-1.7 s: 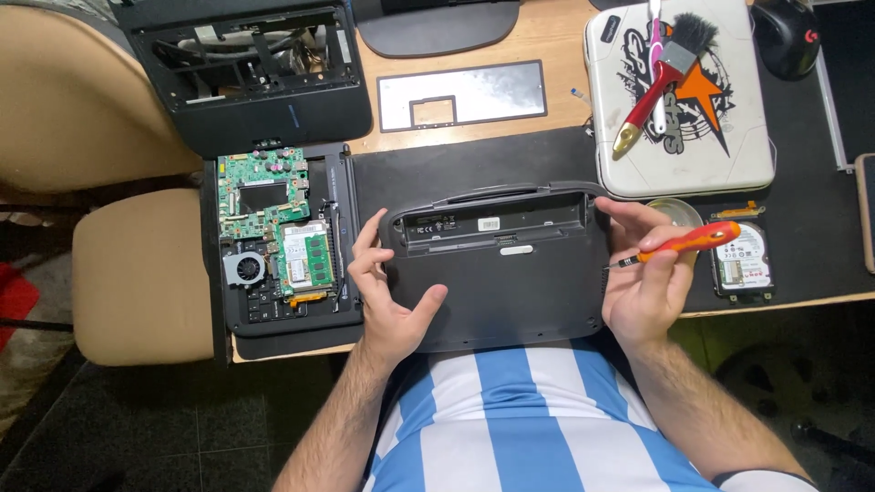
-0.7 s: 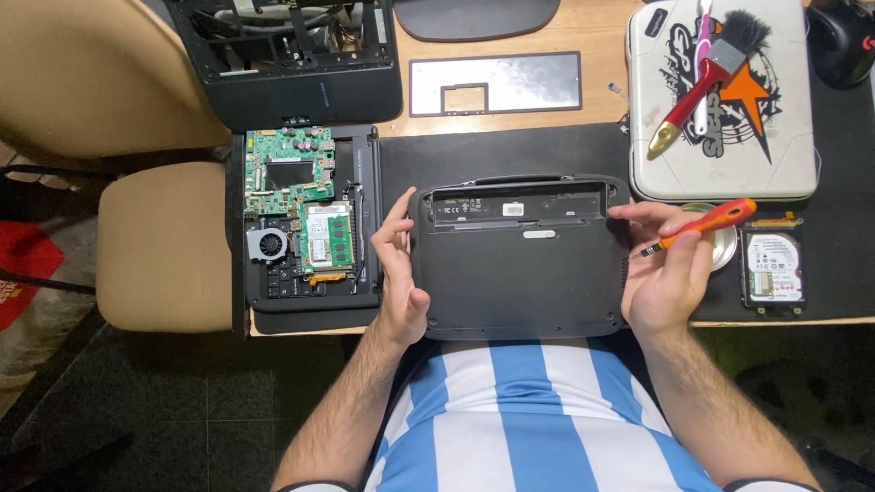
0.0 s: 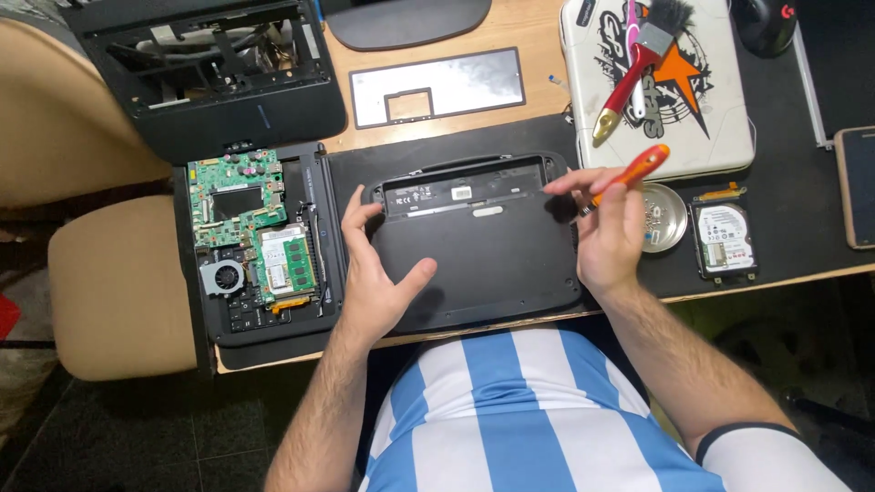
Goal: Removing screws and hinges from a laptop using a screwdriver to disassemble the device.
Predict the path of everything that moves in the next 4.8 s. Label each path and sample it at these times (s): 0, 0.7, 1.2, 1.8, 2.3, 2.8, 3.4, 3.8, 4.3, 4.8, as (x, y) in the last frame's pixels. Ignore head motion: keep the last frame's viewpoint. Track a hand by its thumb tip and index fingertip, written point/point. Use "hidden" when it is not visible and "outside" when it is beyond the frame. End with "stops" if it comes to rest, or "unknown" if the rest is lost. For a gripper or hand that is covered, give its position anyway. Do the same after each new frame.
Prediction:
orange and red screwdriver: (628, 176) (621, 196) (613, 275) (611, 275) (601, 274) (602, 283) (602, 275) stops
left hand: (436, 262)/(378, 203) (428, 254)/(386, 202) (450, 277)/(417, 231) stops
right hand: (630, 185)/(597, 192) (592, 205)/(584, 207) (587, 273)/(627, 252) (587, 268)/(624, 256) (612, 284)/(607, 276) (597, 296)/(610, 278) (611, 277)/(602, 272) (597, 285)/(602, 266) (612, 271)/(591, 269) (620, 262)/(579, 272)

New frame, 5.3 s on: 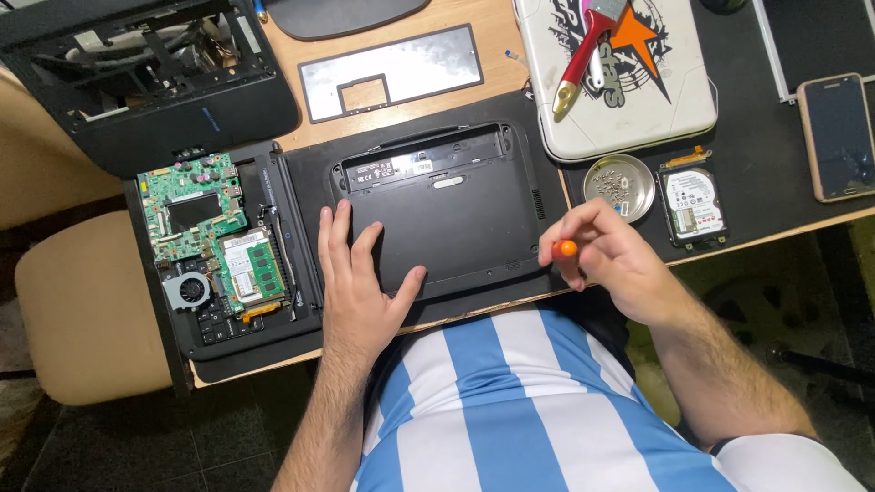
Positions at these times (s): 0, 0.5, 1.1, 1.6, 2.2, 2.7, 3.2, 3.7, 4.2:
orange and red screwdriver: (563, 250) (573, 253) (568, 244) (570, 259) (572, 236) (686, 175) (695, 162) (539, 245) (513, 260)
right hand: (581, 250)/(560, 237) (559, 267)/(570, 245) (581, 237)/(543, 243) (565, 277)/(560, 248) (565, 243)/(548, 218) (647, 178)/(681, 161) (658, 160)/(661, 166) (520, 258)/(543, 207) (503, 266)/(513, 242)

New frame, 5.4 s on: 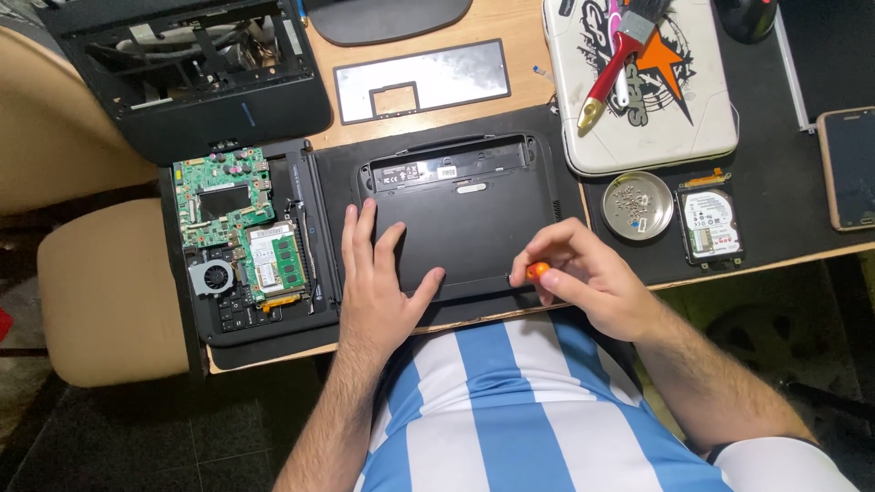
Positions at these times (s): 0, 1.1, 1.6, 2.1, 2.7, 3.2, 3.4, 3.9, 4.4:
orange and red screwdriver: (537, 272) (531, 279) (531, 269) (531, 279) (524, 270) (533, 266) (562, 257) (699, 195) (641, 195)
left hand: (439, 268)/(403, 225) (439, 269)/(403, 225) (439, 268)/(403, 225) (439, 268)/(403, 225) (439, 267)/(403, 226) (439, 268)/(403, 225) (439, 268)/(404, 225) (391, 258)/(391, 237) (382, 293)/(378, 282)
right hand: (544, 276)/(525, 255) (533, 281)/(514, 284) (534, 273)/(511, 261) (524, 287)/(521, 269) (531, 277)/(501, 246) (516, 279)/(510, 253) (554, 261)/(558, 238) (660, 194)/(659, 200) (601, 199)/(602, 196)

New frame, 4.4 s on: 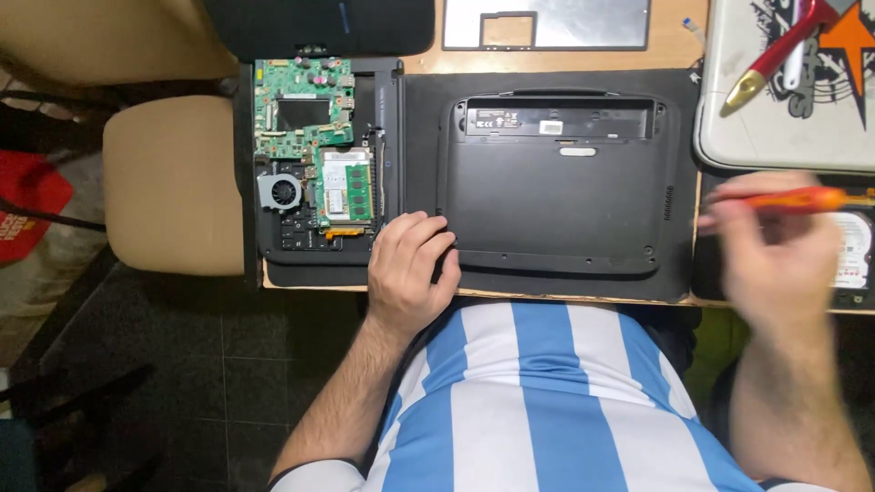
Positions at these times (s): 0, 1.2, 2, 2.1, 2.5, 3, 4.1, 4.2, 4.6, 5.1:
orange and red screwdriver: (779, 201) hidden (517, 274) (510, 266) (510, 263) (517, 261) (506, 260) (515, 264) stops
left hand: (452, 247)/(450, 235) (485, 259)/(466, 233) stops
right hand: (723, 196)/(727, 193) (504, 258)/(500, 244) (507, 277)/(490, 281) (510, 262)/(484, 265) (511, 260)/(484, 267) (506, 273)/(495, 245) (512, 253)/(486, 262) (498, 280)/(495, 255) (497, 292)/(502, 263) (500, 270)/(494, 263)

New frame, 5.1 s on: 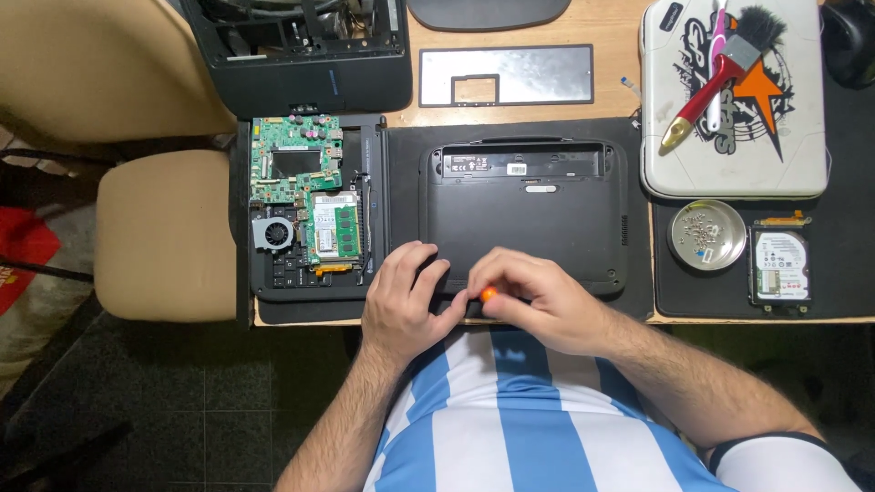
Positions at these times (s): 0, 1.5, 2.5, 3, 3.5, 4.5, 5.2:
small gray and white laptop: (522, 219) (522, 219) (527, 216) (531, 218) (533, 222) (525, 224) (545, 222)
orange and red screwdriver: (488, 294) (788, 226) (680, 238) (691, 233) (719, 250) (699, 239) (735, 225)
left hand: (465, 288)/(446, 266) (463, 287)/(440, 257) (478, 278)/(414, 214) (457, 239)/(427, 189) (391, 295)/(415, 236) (424, 267)/(420, 223) (490, 252)/(451, 220)
right hand: (479, 297)/(474, 291) (751, 219)/(761, 225) (655, 247)/(638, 255) (664, 241)/(644, 246) (692, 258)/(671, 265) (680, 244)/(660, 260) (740, 218)/(713, 240)

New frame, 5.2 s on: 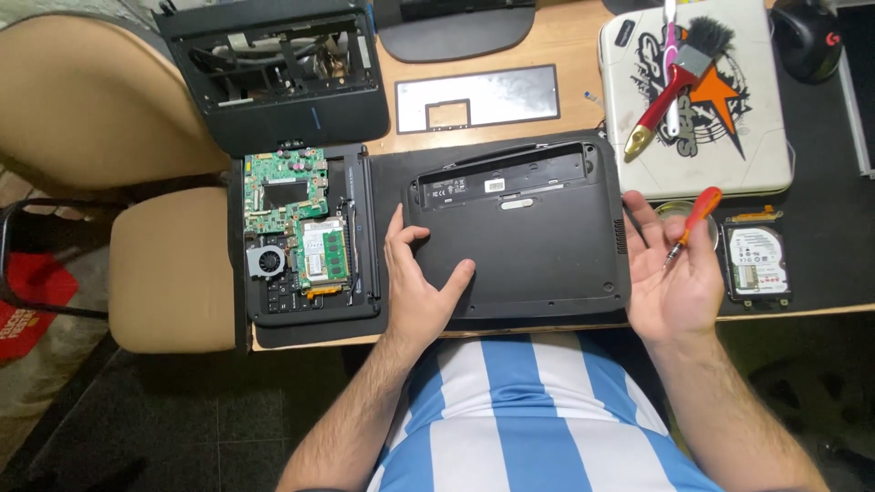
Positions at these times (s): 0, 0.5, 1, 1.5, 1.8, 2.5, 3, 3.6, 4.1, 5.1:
small gray and white laptop: (515, 232) (528, 237) (580, 215) (453, 236) (492, 254) (515, 262) (518, 262) (519, 228) (510, 213) (514, 341)
orange and red screwdriver: (694, 223) (684, 213) (714, 200) (574, 235) (628, 228) (671, 246) (696, 255) (718, 264) (716, 252) (675, 257)
left hand: (466, 265)/(427, 237) (476, 255)/(437, 217) (524, 254)/(483, 201) (328, 268)/(401, 220) (392, 268)/(398, 239) (439, 299)/(411, 256) (450, 350)/(447, 272) (369, 145)/(409, 167) (402, 179)/(420, 168) (411, 292)/(424, 295)
right hand: (699, 217)/(675, 239) (697, 215)/(673, 228) (693, 225)/(650, 230) (560, 249)/(547, 269) (610, 238)/(595, 256) (650, 252)/(638, 274) (681, 266)/(656, 274) (704, 267)/(673, 267) (705, 258)/(670, 259) (651, 270)/(635, 273)

